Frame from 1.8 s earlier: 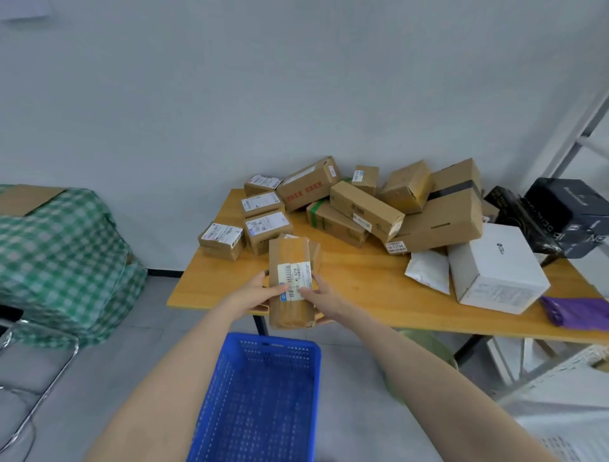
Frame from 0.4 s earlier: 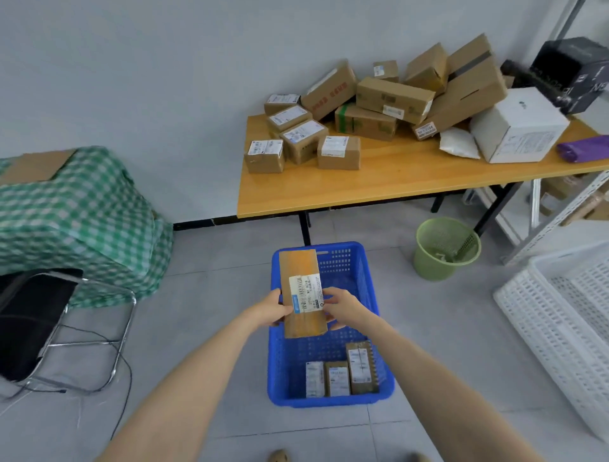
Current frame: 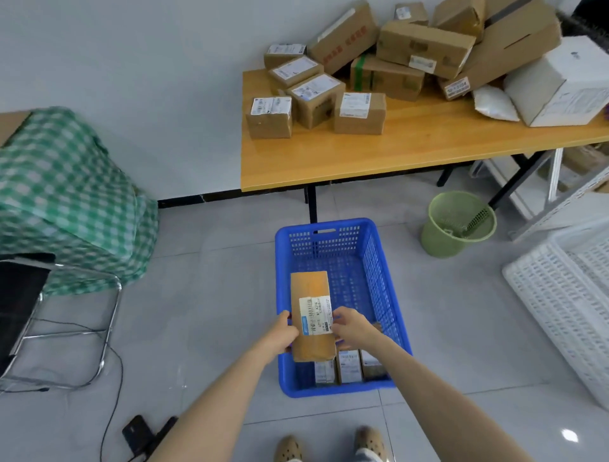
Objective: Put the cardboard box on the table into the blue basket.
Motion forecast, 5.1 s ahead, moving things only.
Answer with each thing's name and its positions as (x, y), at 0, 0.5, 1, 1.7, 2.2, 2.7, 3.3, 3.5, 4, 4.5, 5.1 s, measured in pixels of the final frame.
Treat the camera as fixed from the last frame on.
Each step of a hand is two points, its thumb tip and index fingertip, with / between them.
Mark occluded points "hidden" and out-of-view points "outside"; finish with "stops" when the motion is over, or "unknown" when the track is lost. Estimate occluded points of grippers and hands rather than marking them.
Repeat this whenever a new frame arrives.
small orange-taped cardboard box: (312, 315) (305, 329) (309, 322) (304, 325) (304, 343) (306, 362) (305, 364) (305, 364) (305, 364) hidden hidden
left hand: (295, 333)/(301, 321) (300, 327)/(296, 318) (314, 325)/(301, 310) (307, 341)/(297, 325) (300, 322)/(297, 314) (302, 337)/(300, 337) (311, 317)/(305, 300) (308, 295)/(302, 276) (355, 219)/(342, 186) (471, 133)/(461, 93) (502, 59)/(491, 32)
right hand: (331, 326)/(325, 324) (314, 330)/(317, 322) (309, 327)/(313, 314) (311, 343)/(308, 327) (305, 331)/(300, 317) (312, 340)/(312, 339) (338, 318)/(336, 300) (346, 302)/(343, 282) (436, 233)/(425, 198) (528, 157)/(530, 114) (549, 71)/(544, 40)

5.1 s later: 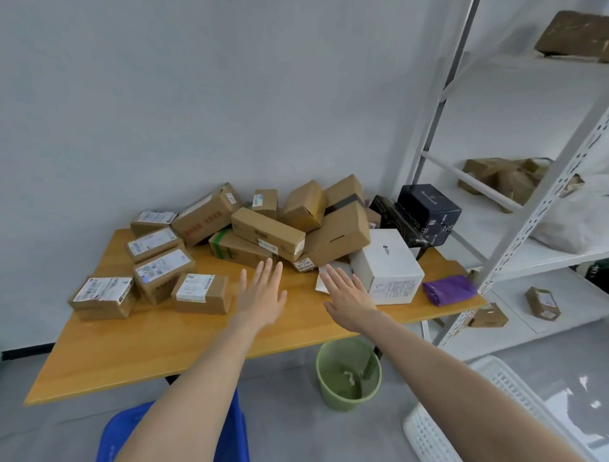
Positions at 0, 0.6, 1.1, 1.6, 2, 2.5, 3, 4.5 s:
wide cardboard box with red lettering: (207, 214) (207, 214) (207, 214) (206, 210) (206, 214) (206, 188) (237, 192) (272, 310)
left hand: (284, 285)/(278, 258) (266, 250)/(255, 230) (243, 209)/(239, 193) (221, 201)/(208, 197) (223, 205)/(208, 198) (184, 183)/(174, 184) (215, 179)/(216, 186) (244, 308)/(243, 322)
right hand: (325, 297)/(321, 267) (300, 228)/(289, 209) (264, 206)/(261, 193) (228, 191)/(234, 198) (212, 191)/(235, 203) (222, 171)/(240, 170) (265, 177)/(273, 169) (303, 295)/(302, 294)

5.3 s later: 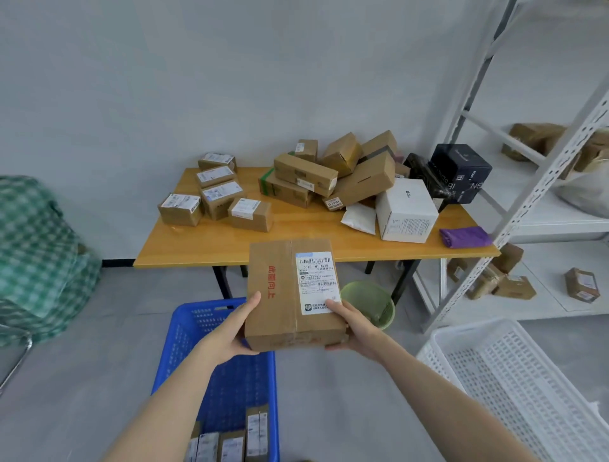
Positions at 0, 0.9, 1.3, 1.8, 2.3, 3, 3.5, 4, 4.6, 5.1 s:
wide cardboard box with red lettering: (294, 293) (215, 290) (177, 313) (205, 342) (216, 372) (235, 373) (249, 375) stops
left hand: (264, 296)/(269, 304) (175, 298)/(180, 298) (139, 331)/(146, 319) (179, 364)/(180, 348) (196, 393)/(190, 378) (225, 399)/(221, 384) (233, 403)/(235, 384) (228, 389)/(226, 368) (205, 343)/(199, 320) (228, 265)/(230, 233)
right hand: (323, 303)/(322, 302) (238, 298)/(241, 297) (194, 330)/(203, 322) (224, 364)/(230, 356) (235, 392)/(240, 382) (250, 384)/(257, 377) (253, 405)/(267, 393) (249, 392)/(255, 374) (237, 340)/(244, 316) (281, 275)/(291, 244)

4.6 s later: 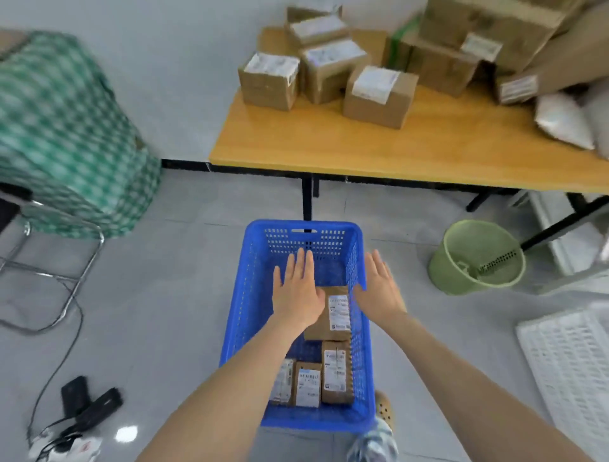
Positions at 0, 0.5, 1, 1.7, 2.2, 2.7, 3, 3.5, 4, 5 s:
long narrow cardboard box: (490, 29) (490, 29) (490, 29) (490, 29) (490, 23) outside outside outside outside outside
small brown cardboard box with white labels: outside outside outside outside outside outside outside outside outside (520, 3)
left hand: (317, 280)/(306, 246) (477, 149)/(496, 60) outside outside outside outside outside outside outside outside/(496, 20)
right hand: (361, 283)/(369, 249) (589, 193)/outside outside outside (524, 21)/outside outside outside outside outside outside

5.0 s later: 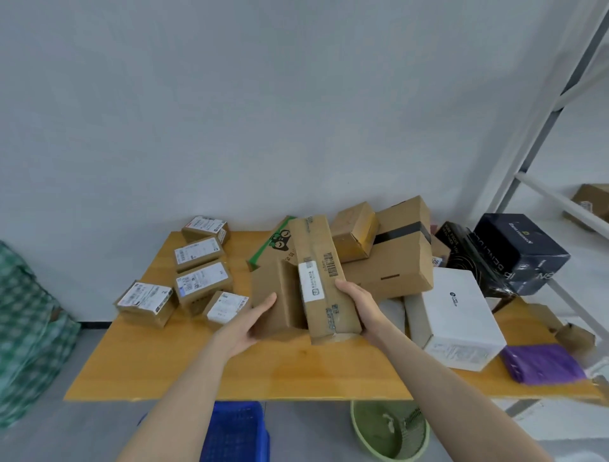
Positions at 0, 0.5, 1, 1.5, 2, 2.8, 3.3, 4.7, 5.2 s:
long narrow cardboard box: (324, 278) (356, 411) outside outside outside outside outside outside outside
small brown cardboard box with white labels: (279, 299) (296, 442) outside outside outside outside outside outside outside
left hand: (279, 296)/(277, 298) (306, 446)/(278, 412) outside outside outside outside outside outside outside
right hand: (332, 279)/(329, 284) (382, 422)/(360, 427) outside outside outside outside outside outside outside

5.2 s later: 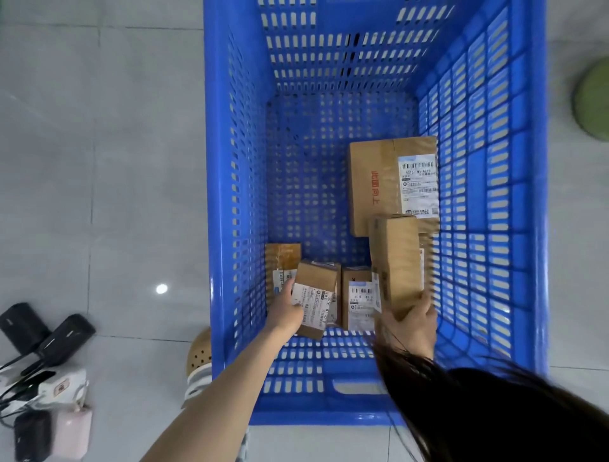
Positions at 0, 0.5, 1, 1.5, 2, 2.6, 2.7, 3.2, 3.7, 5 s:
long narrow cardboard box: (397, 267) (398, 279) (398, 279) (370, 272) (343, 267) (298, 177) (290, 170) (278, 189) (278, 189) hidden
small brown cardboard box with white labels: (313, 298) (308, 301) (288, 308) (284, 305) (284, 305) (284, 305) (284, 305) (284, 305) (284, 305) hidden
left hand: (296, 306)/(294, 274) (289, 306)/(309, 262) (273, 299)/(293, 260) unknown
right hand: (382, 307)/(427, 291) (298, 330)/(323, 288) (336, 314)/(341, 283) unknown

